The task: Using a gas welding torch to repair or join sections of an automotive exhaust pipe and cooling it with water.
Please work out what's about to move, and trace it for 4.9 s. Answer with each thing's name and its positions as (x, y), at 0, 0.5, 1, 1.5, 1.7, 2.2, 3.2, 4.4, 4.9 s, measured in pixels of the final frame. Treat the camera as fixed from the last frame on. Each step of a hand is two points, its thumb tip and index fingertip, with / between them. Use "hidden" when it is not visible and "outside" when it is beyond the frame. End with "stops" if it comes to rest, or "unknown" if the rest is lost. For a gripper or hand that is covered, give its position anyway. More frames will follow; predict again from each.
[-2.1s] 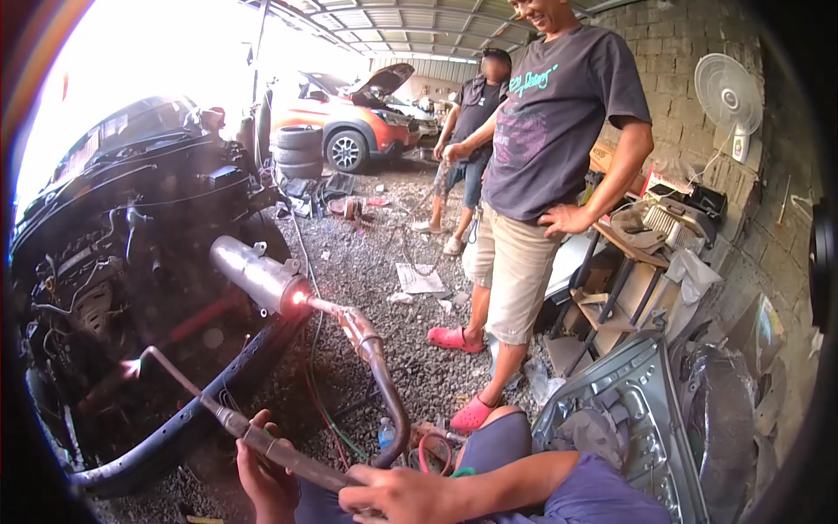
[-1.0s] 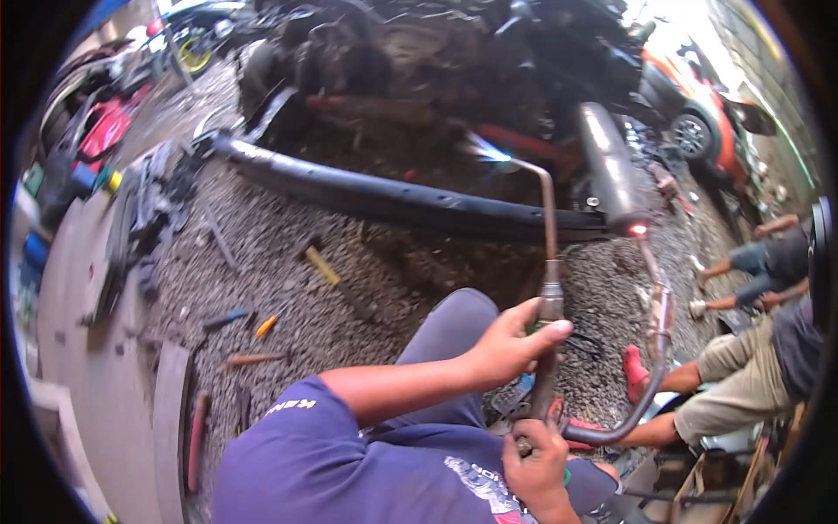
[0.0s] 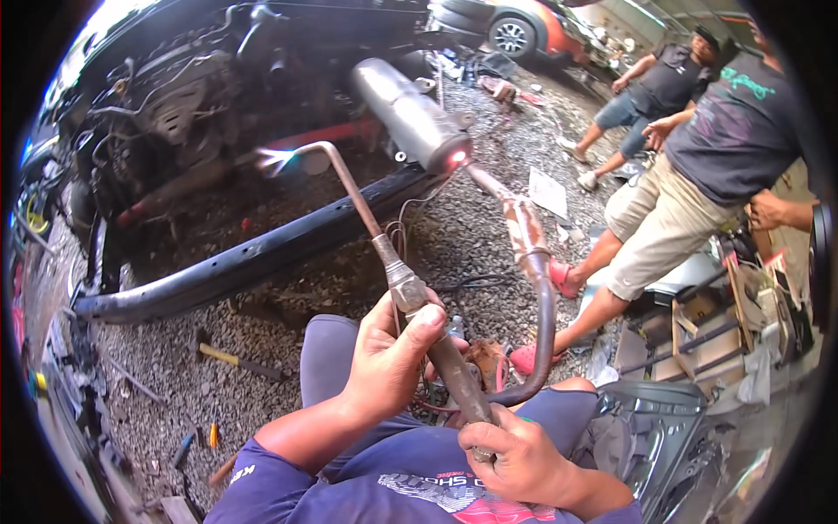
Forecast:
gas welding torch: (407, 288) (447, 264) (605, 245) (597, 223) (591, 209) (586, 207) (562, 203) stops
bent filler wire: hidden hidden (385, 221) (405, 165) (394, 168) (402, 175) (412, 175) stops
green lighter: hidden hidden (366, 250) (371, 170) (355, 179) (362, 187) (374, 190) stops
left hand: (432, 307)/(433, 300) (469, 280)/(476, 272) (388, 256)/(389, 244) (399, 183)/(399, 179) (382, 193)/(377, 187) (388, 205)/(387, 196) (397, 207)/(395, 195) stops
right hand: (468, 448)/(462, 443) (495, 442)/(501, 428) (631, 375)/(638, 365) (641, 337)/(643, 331) (638, 323)/(640, 316) (629, 322)/(634, 310) (618, 311)/(618, 297) (609, 310)/(616, 299) (610, 311)/(615, 299)

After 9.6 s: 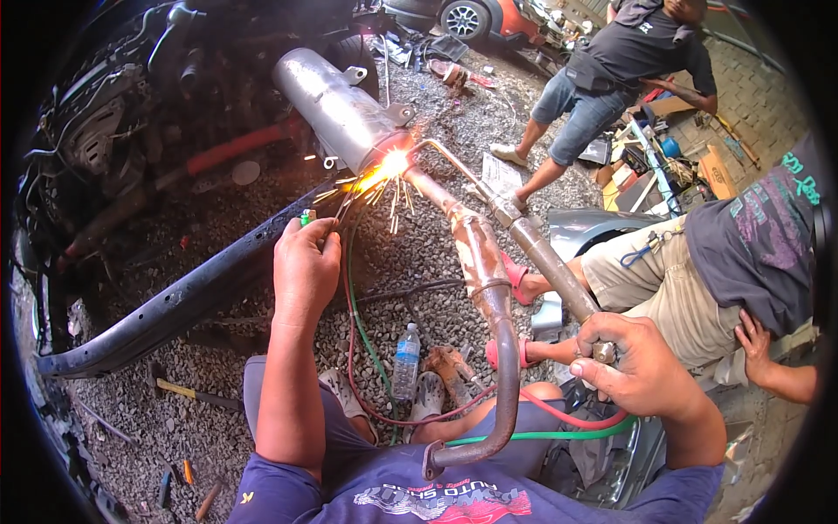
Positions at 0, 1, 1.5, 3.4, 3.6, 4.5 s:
gas welding torch: (522, 232) (517, 231) (531, 256) (538, 277) (539, 278) (623, 301)
bent filler wire: (347, 203) (349, 200) (355, 211) (363, 223) (365, 222) (343, 211)
green lighter: (306, 217) (308, 218) (310, 229) (320, 240) (322, 241) (292, 237)
left hand: (331, 233)/(330, 219) (333, 236)/(332, 222) (339, 251)/(337, 235) (343, 259)/(342, 244) (348, 261)/(346, 245) (328, 257)/(327, 241)
right hand: (579, 372)/(584, 359) (576, 369)/(581, 355) (578, 391)/(585, 378) (577, 409)/(579, 395) (576, 413)/(579, 396) (595, 426)/(603, 418)

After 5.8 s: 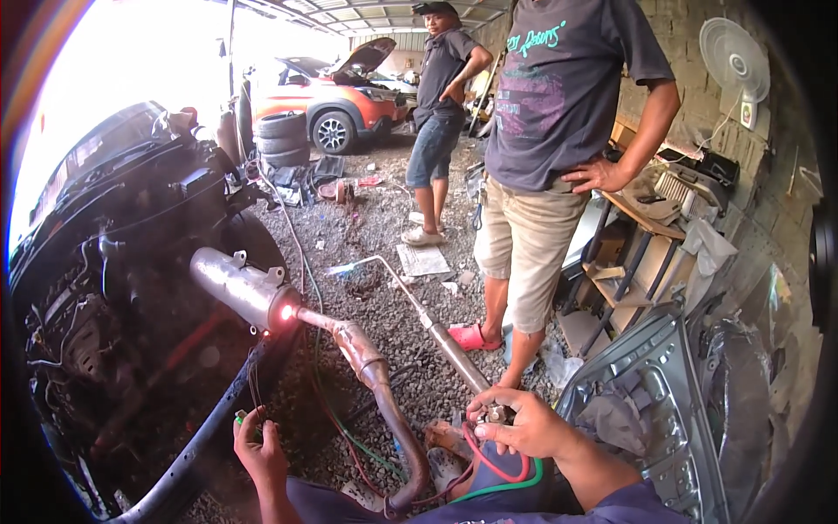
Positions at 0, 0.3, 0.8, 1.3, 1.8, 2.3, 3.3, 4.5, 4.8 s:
gas welding torch: (440, 335) (436, 330) (404, 322) (308, 393) (299, 420) (365, 373) (391, 309) (329, 326) (330, 324)
bent filler wire: (254, 384) (247, 393) (239, 395) (267, 384) (249, 406) (258, 393) (268, 377) (263, 345) (263, 347)
green lighter: (240, 418) (238, 428) (249, 417) hidden hidden hidden (249, 409) (240, 370) (240, 372)
left hand: (266, 423)/(265, 411) (265, 432)/(260, 418) (275, 423)/(265, 399) (289, 396)/(309, 376) (287, 404)/(315, 407) (375, 382)/(394, 378) (271, 410)/(268, 401) (261, 373)/(258, 364) (261, 374)/(258, 367)
right hand: (477, 430)/(471, 412) (477, 430)/(471, 411) (466, 441)/(456, 414) (429, 517)/(397, 478) (445, 470)/(412, 410) (406, 441)/(407, 385) (410, 343)/(409, 306) (343, 351)/(341, 314) (345, 348)/(344, 313)

